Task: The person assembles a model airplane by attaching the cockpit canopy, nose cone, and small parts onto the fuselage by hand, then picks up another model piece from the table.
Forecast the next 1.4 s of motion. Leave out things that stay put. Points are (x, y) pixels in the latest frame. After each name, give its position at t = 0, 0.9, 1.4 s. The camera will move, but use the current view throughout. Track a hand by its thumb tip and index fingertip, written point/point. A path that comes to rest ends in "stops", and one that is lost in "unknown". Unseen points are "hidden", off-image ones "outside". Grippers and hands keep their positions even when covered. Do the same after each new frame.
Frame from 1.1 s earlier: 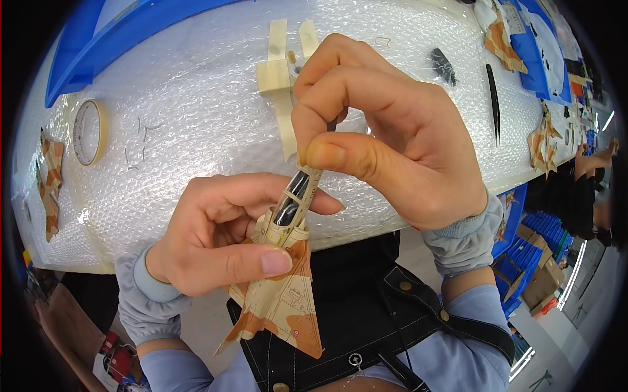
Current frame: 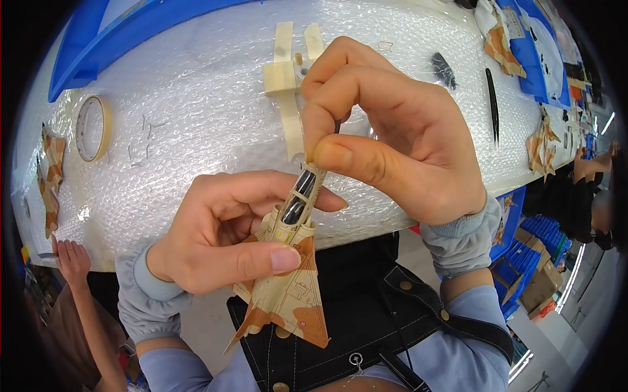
tan camouflage model jet: (287, 250) (284, 221) (305, 234)
left hand: (290, 265)/(324, 201) (303, 224)/(293, 161) (315, 235)/(291, 171)
right hand: (320, 173)/(325, 148) (318, 117)/(301, 88) (426, 65)/(428, 45)

